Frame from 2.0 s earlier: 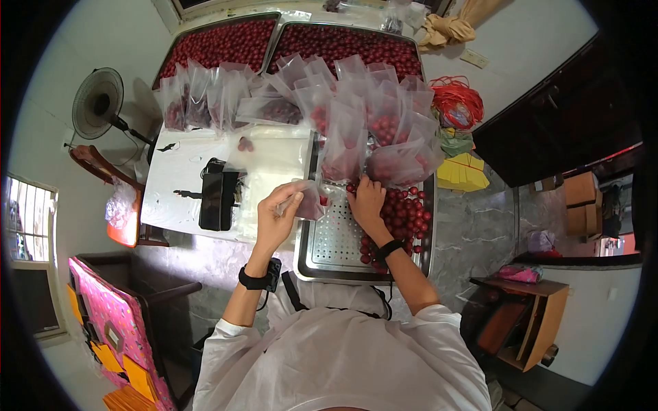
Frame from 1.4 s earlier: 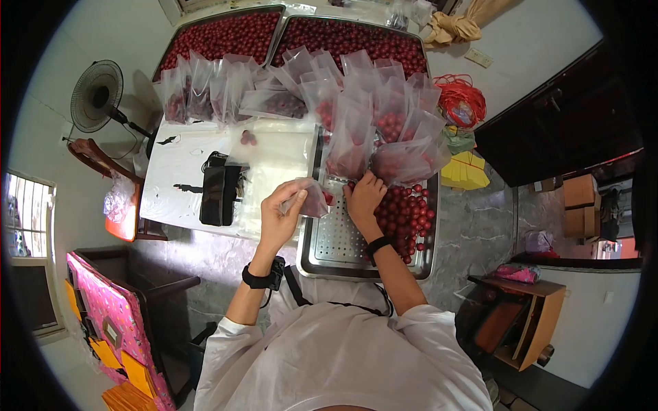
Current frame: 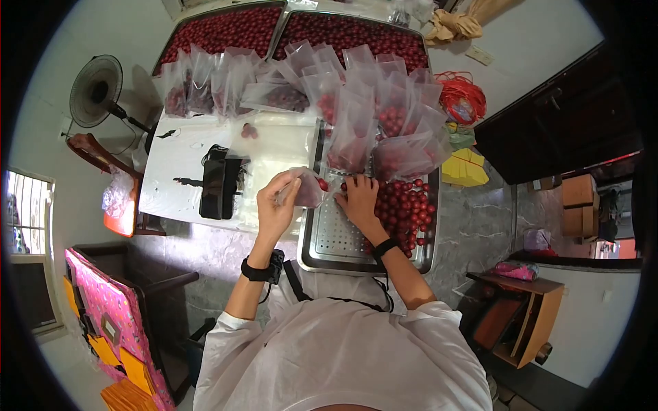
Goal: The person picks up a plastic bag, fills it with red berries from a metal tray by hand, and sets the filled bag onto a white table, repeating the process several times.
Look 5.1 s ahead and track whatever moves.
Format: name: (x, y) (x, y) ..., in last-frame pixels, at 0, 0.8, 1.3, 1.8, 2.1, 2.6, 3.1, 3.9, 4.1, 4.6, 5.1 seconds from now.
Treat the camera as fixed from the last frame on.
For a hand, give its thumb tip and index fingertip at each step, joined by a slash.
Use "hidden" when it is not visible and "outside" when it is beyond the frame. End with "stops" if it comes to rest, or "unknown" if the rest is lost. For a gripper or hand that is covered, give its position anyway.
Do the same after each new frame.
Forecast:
clear plastic bag of red berries: (305, 189) (337, 172) (347, 172) (358, 170) (354, 165) (346, 167) (345, 166) (336, 171) stops
left hand: (298, 183)/(299, 175) (329, 164)/(327, 159) (337, 163)/(335, 158) (350, 164)/(349, 157) (349, 156)/(350, 154) (339, 156)/(341, 150) (333, 152)/(334, 147) (323, 191)/(297, 176) (321, 206)/(311, 196) (344, 204)/(341, 200) (347, 198)/(344, 196)
right hand: (340, 194)/(347, 181) (343, 194)/(349, 183) (347, 205)/(350, 192) (349, 209)/(350, 195) (349, 210)/(351, 196) (350, 210)/(351, 199) (351, 213)/(353, 203) (359, 236)/(358, 226) (361, 237)/(359, 229) (365, 192)/(368, 184) (367, 182)/(369, 180)

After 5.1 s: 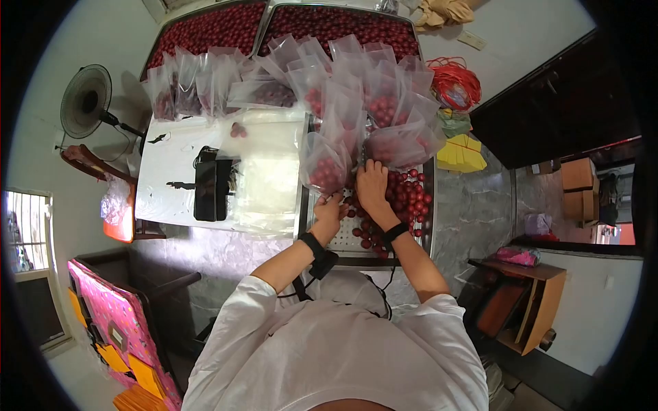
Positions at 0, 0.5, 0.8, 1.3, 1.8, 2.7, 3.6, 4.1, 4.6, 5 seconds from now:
left hand: (341, 193)/(337, 191) (342, 190)/(338, 193) (341, 189)/(339, 192) (343, 189)/(341, 194) (341, 197)/(339, 200) (332, 188)/(316, 181) (289, 241)/(287, 229) (247, 223)/(245, 215) (245, 202)/(243, 191) (254, 201)/(247, 186)
right hand: (360, 175)/(362, 173) (360, 185)/(363, 174) (352, 190)/(359, 176) (350, 189)/(356, 177) (350, 187)/(355, 177) (354, 187)/(357, 176) (356, 248)/(354, 236) (292, 240)/(286, 225) (272, 215)/(268, 198) (275, 212)/(270, 196)

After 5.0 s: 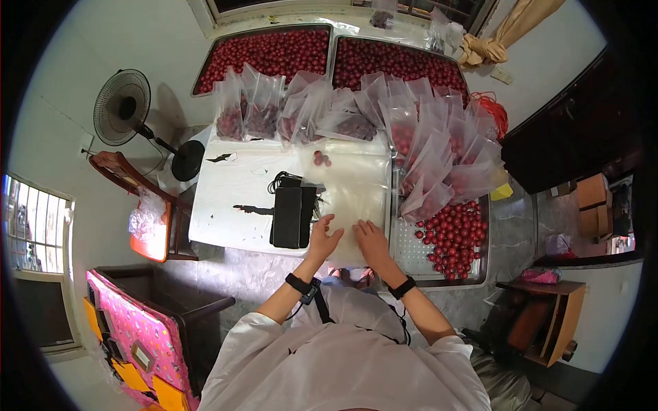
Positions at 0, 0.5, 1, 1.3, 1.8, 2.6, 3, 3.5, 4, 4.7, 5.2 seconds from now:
clear plastic bag: (352, 221) (351, 218) (345, 223) (344, 243) (355, 253) (381, 244) (387, 247) (390, 251) (400, 251) (404, 256) (406, 273)
left hand: (341, 229)/(332, 215) (346, 224)/(339, 216) (318, 251)/(322, 245) (313, 272)/(316, 269) (335, 256)/(340, 252) (362, 257)/(358, 252) (370, 264)/(362, 257) (374, 268)/(370, 251) (380, 263)/(378, 243) (384, 254)/(381, 237) (397, 276)/(401, 256)
right hand: (359, 240)/(356, 225) (352, 253)/(353, 231) (360, 259)/(372, 234) (368, 244)/(379, 231) (380, 256)/(378, 247) (401, 258)/(410, 237) (406, 254)/(419, 231) (405, 258)/(413, 239) (421, 259)/(429, 240) (425, 264)/(431, 258) (420, 283)/(403, 270)

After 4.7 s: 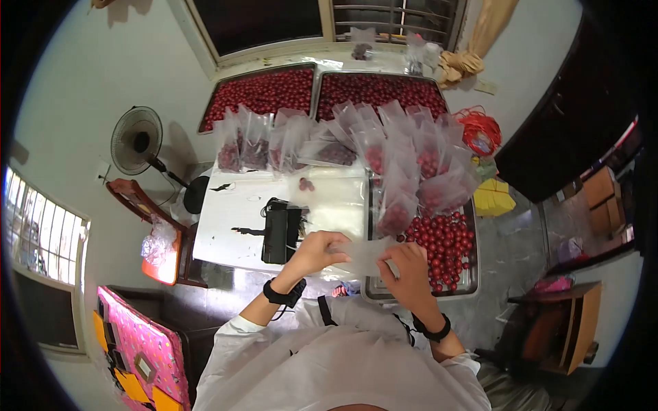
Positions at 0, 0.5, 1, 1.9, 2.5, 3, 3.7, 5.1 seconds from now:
clear plastic bag: (364, 258) (366, 274) (377, 268) (373, 278) (372, 283) (377, 283) (386, 274) (364, 259)
left hand: (348, 259)/(346, 243) (357, 277)/(363, 259) (320, 243)/(317, 220) (330, 237)/(342, 244) (333, 241)/(348, 247) (340, 247)/(352, 260) (360, 294)/(365, 233) (345, 284)/(345, 232)
right hand: (381, 263)/(385, 257) (377, 281)/(362, 271) (405, 268)/(385, 259) (390, 290)/(372, 265) (397, 277)/(357, 265) (382, 275)/(352, 259) (386, 260)/(367, 246) (393, 277)/(388, 259)

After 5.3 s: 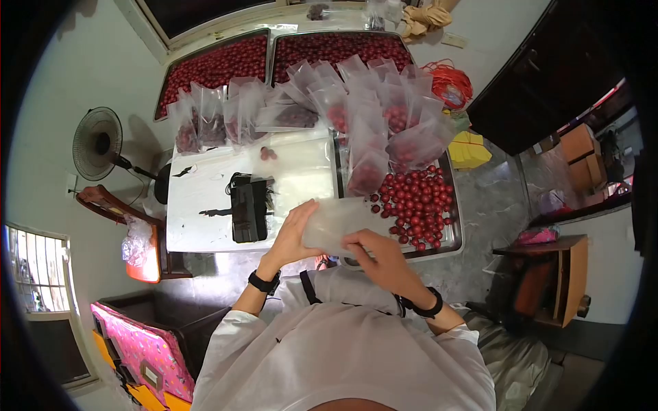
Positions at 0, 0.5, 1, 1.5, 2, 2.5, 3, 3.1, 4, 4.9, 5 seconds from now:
clear plastic bag: (340, 225) (334, 215) (334, 221) (309, 200) (289, 194) (292, 194) (327, 208) (331, 209) (360, 223) (392, 222) (392, 225)
left hand: (323, 253)/(318, 202) (343, 253)/(346, 221) (316, 237)/(319, 228) (290, 221)/(304, 206) (273, 212)/(282, 204) (277, 210)/(286, 205) (308, 223)/(316, 219) (313, 226)/(320, 221) (342, 239)/(349, 233) (392, 246)/(402, 239) (394, 251)/(402, 243)
right hand: (352, 247)/(347, 242) (347, 243)/(341, 235) (382, 209)/(377, 204) (372, 213)/(378, 203) (380, 220)/(385, 206) (371, 213)/(374, 202) (379, 215)/(378, 207) (380, 213)/(379, 206) (392, 215)/(389, 201) (404, 242)/(400, 241) (406, 244)/(400, 244)

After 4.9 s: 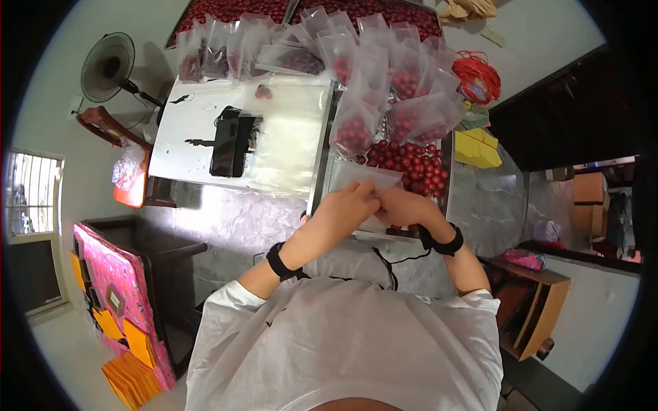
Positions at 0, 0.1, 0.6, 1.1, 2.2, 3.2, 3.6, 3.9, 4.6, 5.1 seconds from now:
clear plastic bag: (365, 187) (365, 190) (363, 191) (380, 192) (386, 195) (359, 186) (347, 188) (354, 186) (364, 187) (363, 184)
left hand: (357, 212)/(370, 208) (359, 219)/(370, 213) (358, 217)/(376, 206) (365, 215)/(382, 209) (361, 210)/(370, 200) (327, 196)/(337, 182) (319, 208)/(323, 200) (329, 207)/(332, 199) (341, 201)/(341, 196) (349, 201)/(355, 195)
right hand: (374, 213)/(370, 211) (376, 216)/(371, 214) (357, 216)/(351, 216) (363, 211)/(355, 206) (377, 215)/(378, 210) (402, 173)/(392, 170) (377, 178)/(376, 171) (361, 165)/(366, 159) (383, 162)/(389, 154) (373, 201)/(368, 192)

